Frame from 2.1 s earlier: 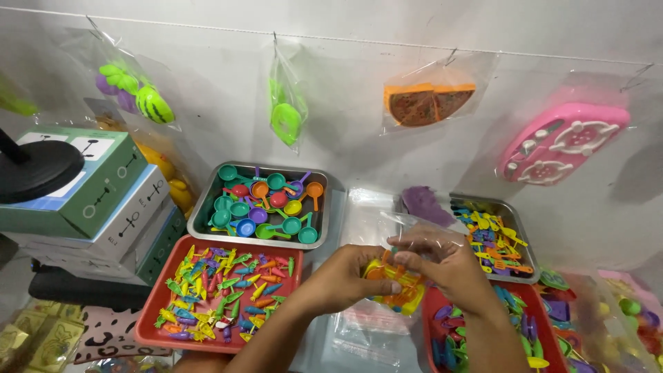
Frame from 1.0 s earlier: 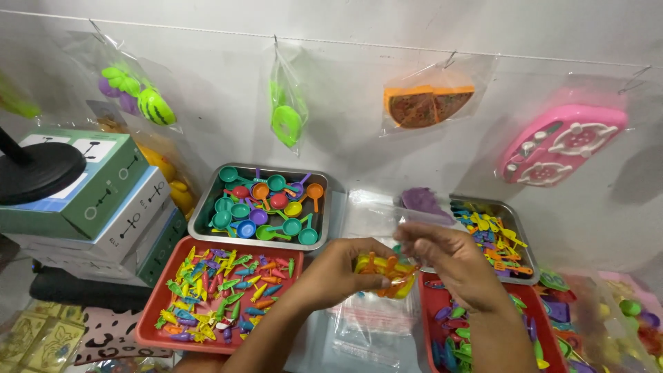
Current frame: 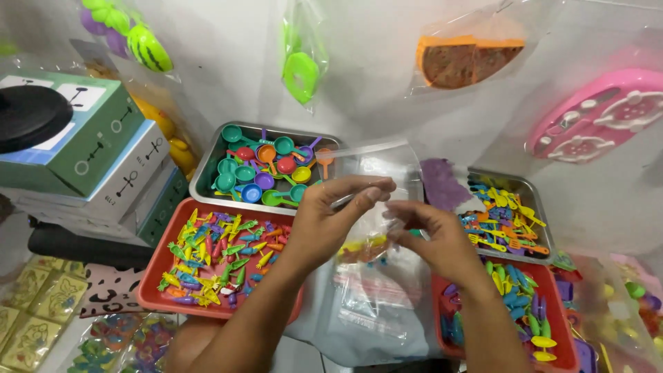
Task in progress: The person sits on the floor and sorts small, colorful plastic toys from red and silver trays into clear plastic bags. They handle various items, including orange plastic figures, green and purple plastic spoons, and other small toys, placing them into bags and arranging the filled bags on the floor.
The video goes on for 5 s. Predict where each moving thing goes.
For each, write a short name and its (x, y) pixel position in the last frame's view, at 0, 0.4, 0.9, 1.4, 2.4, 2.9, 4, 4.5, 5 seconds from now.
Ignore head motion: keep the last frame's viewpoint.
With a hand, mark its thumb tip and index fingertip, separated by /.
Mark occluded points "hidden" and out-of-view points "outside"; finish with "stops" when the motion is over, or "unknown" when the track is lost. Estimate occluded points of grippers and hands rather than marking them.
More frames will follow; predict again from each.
clear plastic bag with orange and yellow toys: (373, 205) (360, 188) (354, 183) (353, 192) (371, 225) (371, 235) (371, 234) (368, 237) (374, 230)
teal toy scoop: (411, 227) (411, 227) (411, 227) (408, 202) (470, 203) (458, 210) (398, 214) (359, 212) (372, 210)
left hand: (380, 191)/(388, 179) (367, 185)/(376, 173) (362, 181)/(372, 167) (361, 184)/(373, 173) (382, 204)/(398, 190) (394, 221)/(401, 207) (393, 222)/(397, 208) (388, 219)/(392, 205) (395, 227)/(402, 196)
right hand: (389, 238)/(386, 209) (416, 233)/(411, 217) (421, 244)/(411, 212) (410, 209)/(416, 202) (469, 211)/(459, 197) (474, 218)/(446, 162) (427, 216)/(424, 201) (381, 210)/(383, 176) (400, 235)/(395, 219)

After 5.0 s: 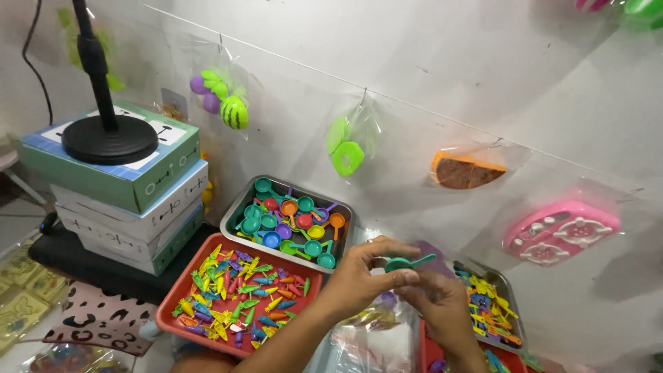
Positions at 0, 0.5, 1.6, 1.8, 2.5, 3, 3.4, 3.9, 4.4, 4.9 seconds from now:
clear plastic bag with orange and yellow toys: (388, 285) (420, 284) (427, 287) (430, 282) (427, 289) (426, 288) (425, 290) (433, 281) (430, 285) (425, 287)
teal toy scoop: (402, 264) (431, 269) (424, 282) (415, 277) (410, 281) (414, 282) (414, 283) (418, 283) (413, 289) (406, 287)
left hand: (414, 281)/(419, 259) (414, 292)/(419, 287) (416, 311)/(420, 304) (414, 301)/(416, 299) (413, 306)/(417, 303) (415, 307)/(415, 302) (410, 307)/(409, 304) (410, 318)/(411, 307) (410, 319)/(414, 301) (408, 314)/(411, 293)
right hand: (405, 294)/(401, 281) (438, 283)/(437, 260) (453, 275)/(453, 264) (439, 282)/(440, 271) (439, 282)/(438, 272) (442, 280)/(439, 272) (433, 286)/(431, 273) (437, 284)/(439, 275) (431, 291)/(432, 286) (436, 294)/(439, 289)

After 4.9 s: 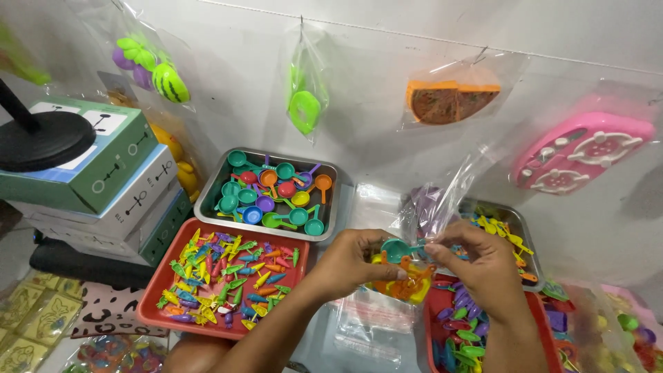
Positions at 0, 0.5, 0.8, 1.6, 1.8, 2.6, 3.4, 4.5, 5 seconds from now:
clear plastic bag with orange and yellow toys: (417, 247) (418, 253) (417, 258) (412, 246) (416, 235) (363, 230) (380, 222) (390, 246) (399, 261)
teal toy scoop: (397, 250) (396, 249) (394, 250) (393, 248) (388, 245) (345, 246) (355, 253) (363, 273) hidden
purple toy scoop: hidden hidden hidden hidden hidden (389, 256) (468, 252) (469, 236) (466, 237)
left hand: (400, 279)/(403, 255) (397, 276)/(401, 253) (397, 277)/(403, 257) (394, 271)/(399, 252) (395, 270)/(401, 245) (358, 206)/(369, 199) (375, 225)/(385, 219) (396, 244)/(395, 237) (411, 269)/(413, 256)
right hand: (432, 252)/(434, 247) (434, 258)/(434, 251) (427, 266)/(424, 262) (420, 255)/(415, 256) (426, 242)/(419, 241) (414, 234)/(406, 210) (478, 247)/(455, 245) (469, 246)/(494, 209) (465, 247)/(486, 226)

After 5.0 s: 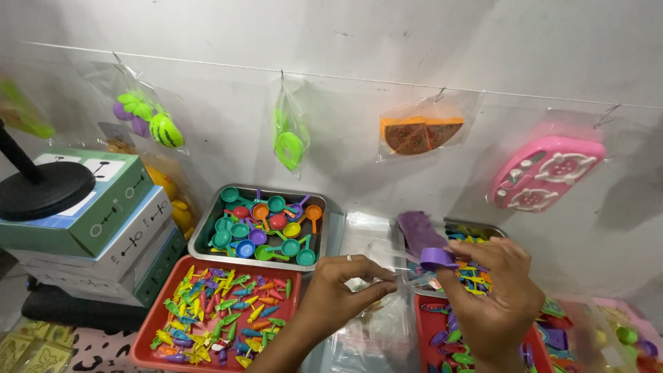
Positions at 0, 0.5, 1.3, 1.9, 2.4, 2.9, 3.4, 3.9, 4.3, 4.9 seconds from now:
clear plastic bag with orange and yellow toys: (381, 285) (378, 282) (378, 278) (372, 279) (367, 270) (387, 267) (386, 272) (392, 281) (393, 279) (399, 281)
teal toy scoop: hidden hidden hidden hidden (344, 302) (350, 301) (355, 299) (370, 310) (371, 310) (372, 298)
purple toy scoop: (437, 258) (442, 259) (408, 265) (393, 265) (382, 253) (408, 246) (404, 254) (410, 268) (406, 274) (407, 273)
left hand: (393, 292)/(394, 279) (394, 290)/(390, 277) (390, 285)/(390, 273) (383, 278)/(390, 248) (369, 261)/(372, 236) (382, 282)/(387, 261) (381, 282)/(385, 267) (386, 298)/(392, 292) stops
right hand: (440, 267)/(455, 247) (446, 268)/(463, 259) (410, 274)/(418, 258) (397, 265)/(398, 258) (376, 294)/(376, 280) (394, 272)/(393, 258) (423, 258)/(410, 238) (434, 256)/(428, 245) (432, 257)/(420, 240) (410, 262)/(409, 258)

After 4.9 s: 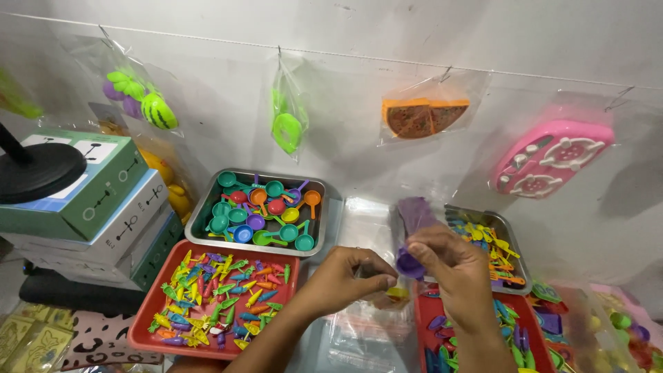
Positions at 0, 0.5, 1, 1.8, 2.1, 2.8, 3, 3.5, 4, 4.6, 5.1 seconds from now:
clear plastic bag with orange and yellow toys: (402, 269) (398, 276) (400, 272) (401, 268) (398, 265) (387, 266) (377, 250) (365, 234) (347, 227) stops
teal toy scoop: (374, 287) (374, 277) (376, 274) (374, 271) (373, 266) (368, 268) (354, 253) (347, 249) (324, 237) stops
purple toy scoop: (410, 262) (410, 261) (410, 262) (408, 272) (408, 269) (398, 272) (383, 250) (375, 244) (353, 237) stops
left hand: (390, 284)/(391, 281) (389, 285)/(388, 283) (392, 286)/(392, 276) (390, 284)/(394, 268) (391, 275)/(393, 262) (393, 279)/(395, 266) (381, 258)/(380, 240) (372, 263)/(372, 237) (350, 239)/(351, 222) stops
right hand: (413, 250)/(412, 247) (412, 257)/(411, 238) (413, 255)/(413, 251) (404, 264)/(401, 257) (415, 252)/(410, 248) (398, 256)/(394, 239) (383, 281)/(390, 218) (374, 277)/(374, 254) (368, 288)/(370, 277) (367, 286)/(374, 280) (384, 283)/(383, 281)

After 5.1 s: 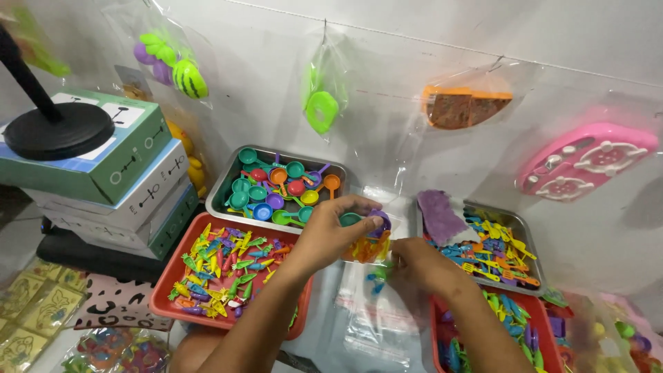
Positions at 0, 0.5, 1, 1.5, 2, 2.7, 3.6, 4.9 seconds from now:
clear plastic bag with orange and yellow toys: (373, 209) (369, 212) (392, 238) (404, 238) (409, 251) (395, 246) (378, 249) (371, 256)
teal toy scoop: (351, 220) (351, 219) (369, 236) (378, 247) hidden hidden hidden hidden
purple toy scoop: (378, 222) (378, 221) (397, 243) (403, 262) (400, 270) (387, 272) (376, 276) (376, 279)
pair of small green toy vegetables: (381, 273) (389, 279) (412, 227) (417, 243) (437, 232) (449, 225) (404, 221) (383, 223)
left hand: (376, 225)/(378, 209) (378, 224)/(376, 210) (400, 244)/(401, 225) (407, 255)/(405, 245) (408, 262)/(409, 253) (403, 240)/(411, 232) (397, 242)/(399, 228) (396, 237)/(400, 210)
right hand: (397, 271)/(396, 269) (398, 287)/(390, 282) (426, 240)/(419, 230) (421, 256)/(417, 245) (439, 248)/(440, 232) (458, 244)/(463, 231) (427, 217)/(413, 223) (400, 222)/(387, 213)

